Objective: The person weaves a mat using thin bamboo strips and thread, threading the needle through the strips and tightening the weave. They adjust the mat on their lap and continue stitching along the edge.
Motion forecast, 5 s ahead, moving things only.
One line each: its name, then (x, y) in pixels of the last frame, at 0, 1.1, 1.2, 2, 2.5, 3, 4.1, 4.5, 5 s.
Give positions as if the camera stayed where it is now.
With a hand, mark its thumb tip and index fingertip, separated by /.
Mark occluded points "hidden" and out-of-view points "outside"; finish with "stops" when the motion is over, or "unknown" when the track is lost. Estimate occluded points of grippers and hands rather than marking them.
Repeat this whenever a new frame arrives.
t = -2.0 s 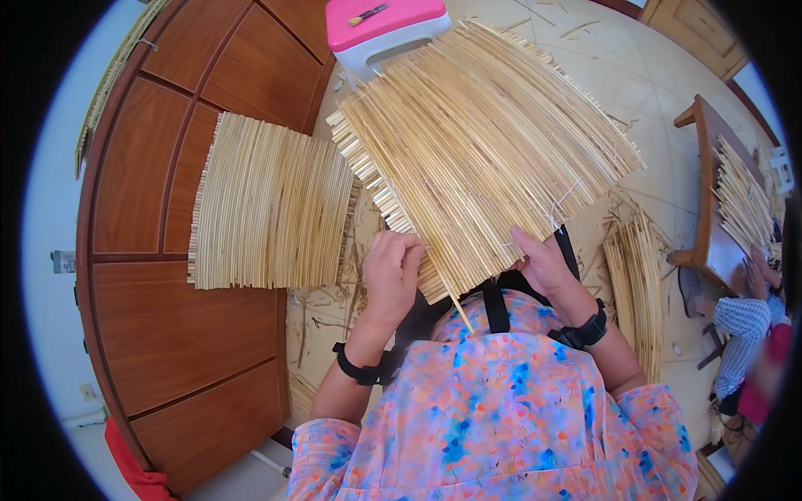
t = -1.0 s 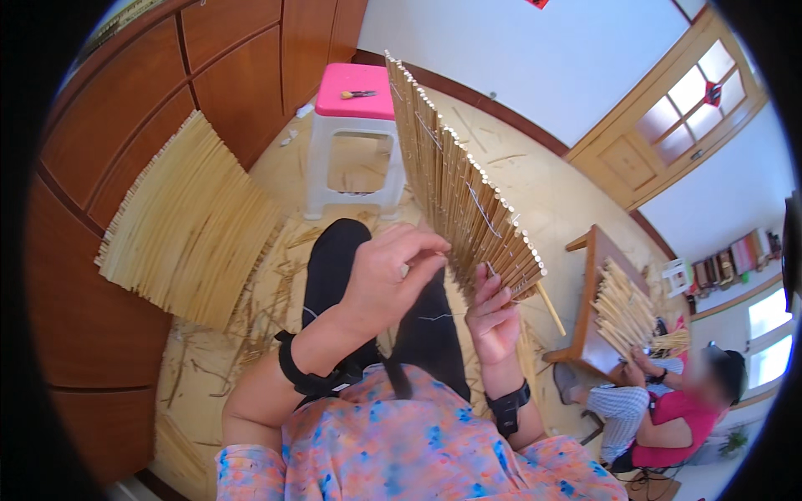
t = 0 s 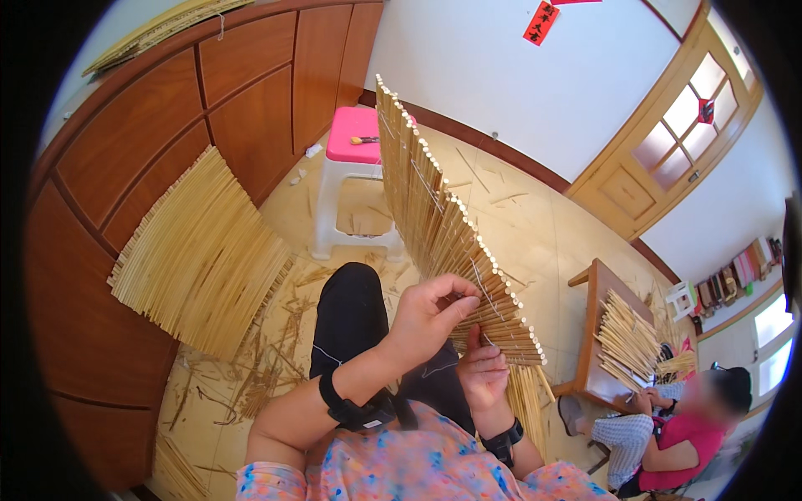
bamboo strip mat with stitched thread: (445, 232) (459, 243) (443, 254) (392, 311) (402, 252) (400, 262) (401, 261) (398, 258) (402, 263)
needle with white thread: (481, 298) (453, 243) (423, 240) (198, 253) (250, 271) (330, 300) (348, 307) (332, 291) (340, 308)
left hand: (475, 303)/(477, 297) (443, 256)/(445, 247) (413, 251)/(413, 242) (209, 259)/(211, 261) (251, 276)/(250, 269) (327, 307)/(326, 302) (346, 308)/(345, 309) (324, 295)/(327, 294) (336, 312)/(337, 308)
right hand: (500, 345)/(476, 321) (503, 353)/(481, 332) (497, 357)/(474, 340) (508, 379)/(477, 358) (456, 336)/(434, 326) (436, 341)/(428, 325) (434, 347)/(426, 330) (435, 345)/(431, 322) (432, 343)/(430, 321)

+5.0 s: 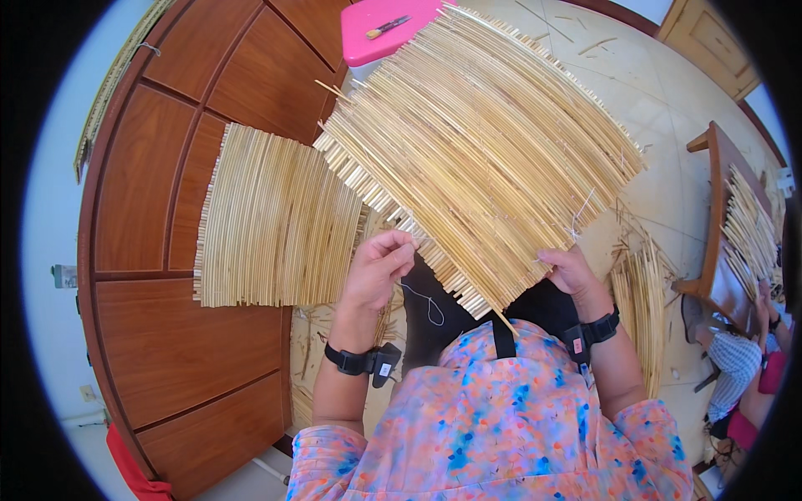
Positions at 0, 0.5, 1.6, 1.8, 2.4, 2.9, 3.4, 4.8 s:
bamboo strip mat with stitched thread: (482, 157) (482, 158) (468, 190) (463, 194) (468, 184) (472, 183) (461, 182) (480, 177)
needle with white thread: (412, 239) (329, 221) hidden hidden (454, 272) (460, 253) (474, 236) (469, 249)
left hand: (408, 247)/(410, 241) (320, 224)/(322, 221) (462, 278)/(459, 275) (458, 278)/(454, 276) (442, 276)/(440, 272) (375, 270)/(375, 264) (140, 288)/(138, 286) (434, 191)/(435, 178)
right hand: (537, 253)/(534, 221) (537, 254)/(535, 221) (598, 244)/(602, 228) (559, 241)/(557, 226) (459, 277)/(460, 270) (467, 259)/(471, 259) (488, 232)/(491, 236) (471, 257)/(472, 259)

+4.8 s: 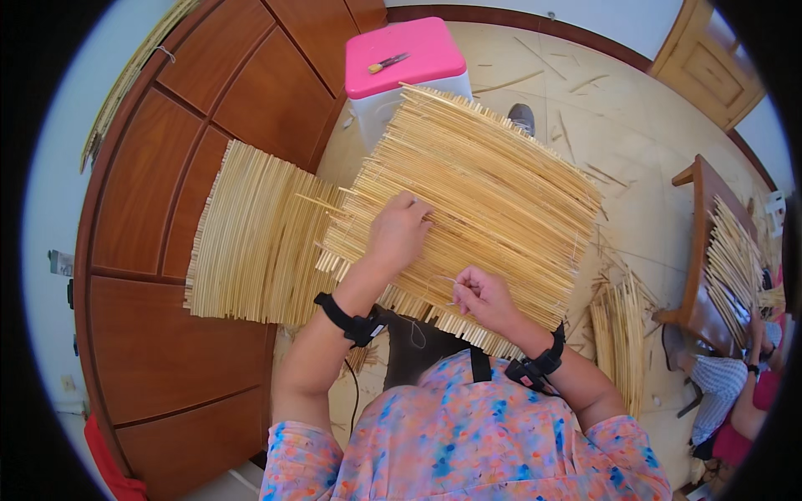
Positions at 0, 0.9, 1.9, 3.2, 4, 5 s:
needle with white thread: (452, 281) (463, 260) (472, 265) (465, 276) (450, 286) (447, 282)
small yellow-handled thread snips: (387, 63) (387, 63) (387, 63) (387, 63) (373, 70) (390, 96)
left hand: (422, 225)/(424, 213) (77, 352)/(68, 354) (302, 306)/(295, 293) (293, 165)/(283, 143) (358, 77)/(359, 80) (398, 104)/(386, 113)
right hand: (454, 289)/(455, 290) (478, 260)/(481, 264) (486, 263)/(488, 266) (473, 278)/(474, 280) (454, 289)/(456, 294) (449, 287)/(452, 290)

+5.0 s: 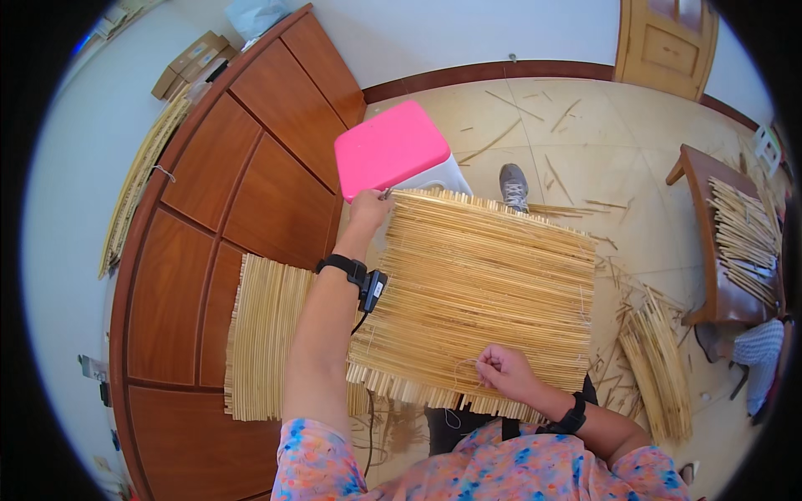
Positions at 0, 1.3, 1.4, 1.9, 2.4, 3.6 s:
small yellow-handled thread snips: (383, 194) (388, 198) (384, 199) (354, 205) (294, 257) (471, 402)
left hand: (392, 199)/(384, 209) (400, 202)/(394, 210) (398, 204)/(392, 209) (352, 206)/(360, 212) (288, 256)/(295, 249) (463, 410)/(464, 396)

